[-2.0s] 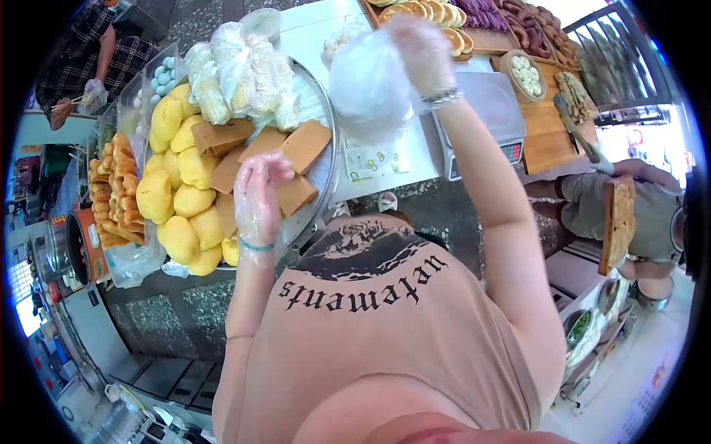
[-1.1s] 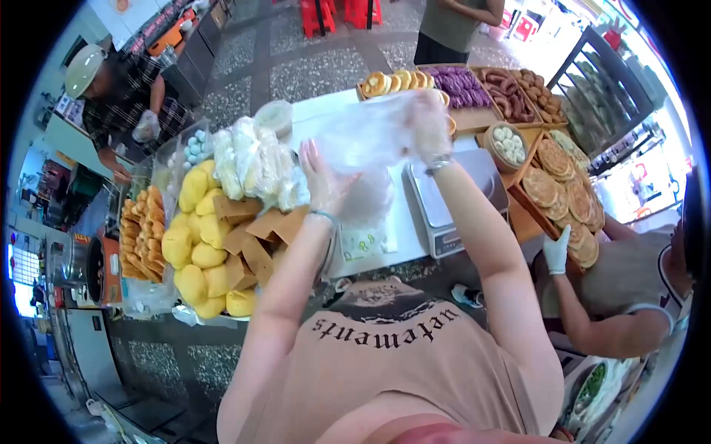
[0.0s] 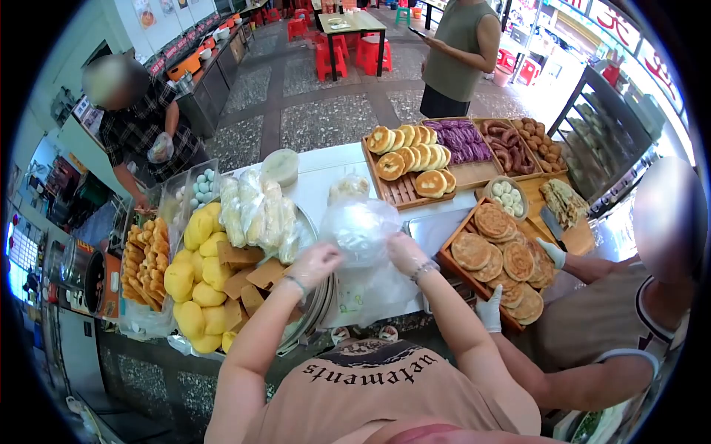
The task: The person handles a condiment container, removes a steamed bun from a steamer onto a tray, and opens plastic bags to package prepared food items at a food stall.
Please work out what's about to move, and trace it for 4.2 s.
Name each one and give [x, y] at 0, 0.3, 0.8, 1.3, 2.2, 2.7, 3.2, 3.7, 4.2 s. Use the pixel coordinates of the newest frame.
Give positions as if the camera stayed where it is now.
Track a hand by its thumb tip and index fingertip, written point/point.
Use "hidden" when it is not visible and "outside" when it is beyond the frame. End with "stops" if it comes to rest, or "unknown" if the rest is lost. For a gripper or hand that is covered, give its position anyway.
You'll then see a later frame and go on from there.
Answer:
small clear plastic bag: [364, 261] [364, 254] [368, 269] [359, 252] [362, 252] [366, 242] [374, 238] [383, 265] [418, 267]
left hand: [340, 268]/[339, 254] [342, 247]/[324, 208] [329, 268]/[320, 235] [359, 247]/[358, 246] [350, 254]/[349, 233] [304, 237]/[308, 230] [298, 268]/[297, 258] [305, 266]/[313, 251] [375, 315]/[382, 287]
right hand: [394, 249]/[391, 242] [391, 228]/[397, 203] [401, 254]/[401, 241] [412, 237]/[439, 203] [380, 250]/[377, 238] [402, 261]/[415, 213] [446, 231]/[440, 221] [445, 253]/[435, 247] [480, 225]/[450, 207]

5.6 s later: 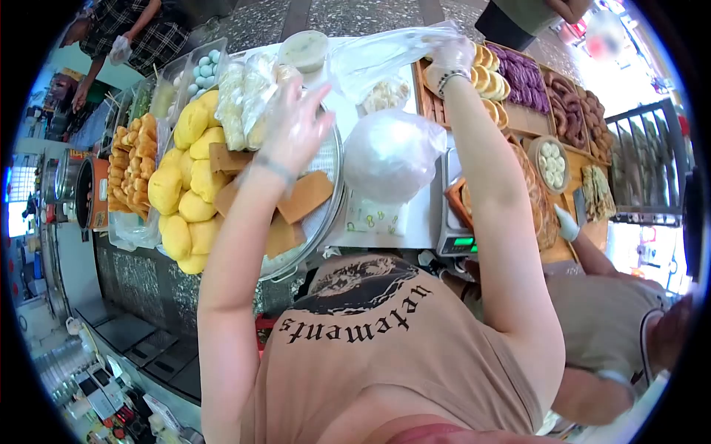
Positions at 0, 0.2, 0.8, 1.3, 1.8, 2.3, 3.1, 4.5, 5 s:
small clear plastic bag: [383, 53] [342, 76] [332, 84] [327, 76] stops
plastic bag of white steamed buns: [384, 95] [384, 95] [384, 95] [384, 95] [384, 95] [384, 95] [384, 95] [381, 62] [197, 50]
left hand: [329, 118]/[325, 87] [307, 195]/[300, 158] [230, 263]/[210, 236] [168, 275]/[157, 254] [196, 300]/[191, 280] [223, 317]/[225, 304] [216, 323]/[217, 314] [358, 16]/outside [127, 6]/[138, 1]
right hand: [435, 45]/[429, 43] [381, 54]/[383, 57] [343, 66]/[346, 56] [291, 159]/[275, 118] [475, 265]/[459, 277] [450, 247]/[454, 249] [266, 434]/[262, 415] [369, 11]/[362, 11] outside

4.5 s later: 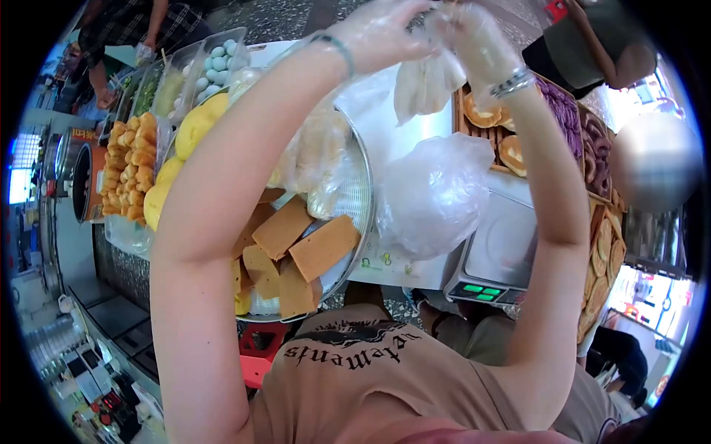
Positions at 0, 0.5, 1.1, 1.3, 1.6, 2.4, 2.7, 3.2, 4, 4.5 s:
small clear plastic bag: [372, 91] [372, 91] [356, 53] [336, 51] [314, 55] [165, 48] [96, 117] [162, 55] [322, 365] [287, 306]
plastic bag of white steamed buns: [425, 83] [194, 52] [82, 235] [85, 264] [84, 271] [104, 163] [139, 148] [168, 127] [322, 62] hidden
right hand: [440, 30]/[430, 28] outside [373, 48]/[382, 48] [357, 58]/[361, 57] [335, 62]/[342, 62] outside [142, 76]/[158, 53] [211, 29]/[228, 20] [246, 373]/[251, 366] [209, 367]/[216, 363]

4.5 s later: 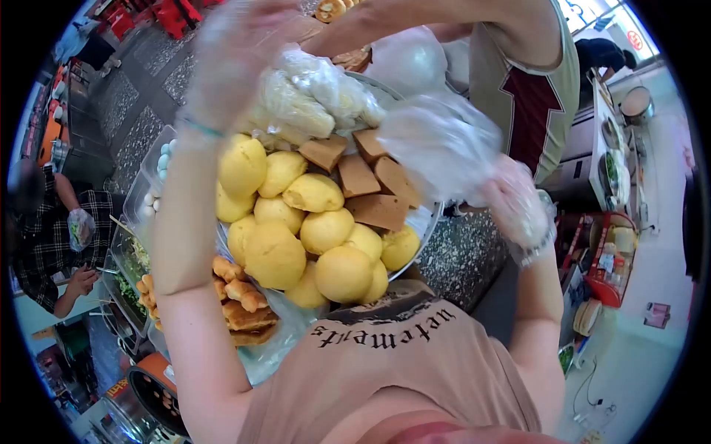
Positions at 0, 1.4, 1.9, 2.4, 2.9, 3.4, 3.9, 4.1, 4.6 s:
small clear plastic bag: [442, 144] [416, 52] hidden hidden hidden hidden hidden hidden hidden
large clear plastic bag: hidden hidden hidden hidden [325, 375] [328, 412] [324, 420] [322, 423] [312, 417]
left hand: [295, 25]/outside [440, 74]/[423, 53] [304, 370]/[303, 367] [293, 339]/[289, 335] [346, 386]/[336, 376] [325, 414]/[329, 406] [324, 426]/[321, 416] [309, 427]/[311, 417] [328, 414]/[340, 405]
right hand: [485, 186]/[481, 185] [475, 72]/[469, 63] [359, 361]/[346, 358] [314, 390]/[312, 384] [346, 387]/[341, 378] [344, 421]/[334, 408] [330, 416]/[331, 415] [331, 415]/[329, 417] [338, 413]/[337, 410]

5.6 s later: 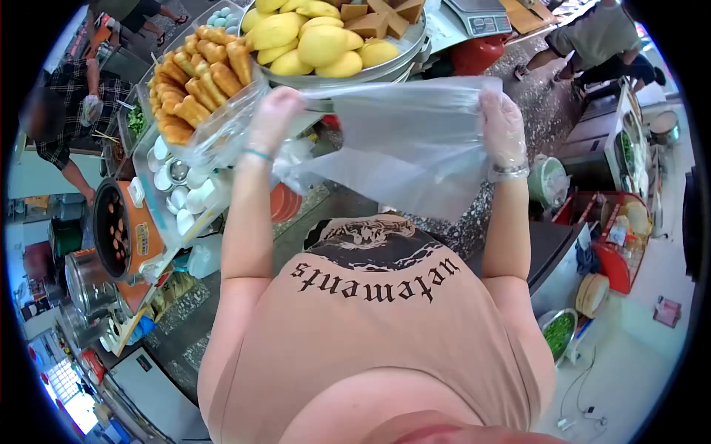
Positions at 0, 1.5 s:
large clear plastic bag: [394, 139] [468, 79]
left hand: [301, 98]/[305, 104] [404, 61]/[410, 61]
right hand: [486, 89]/[476, 105] [548, 68]/[537, 70]

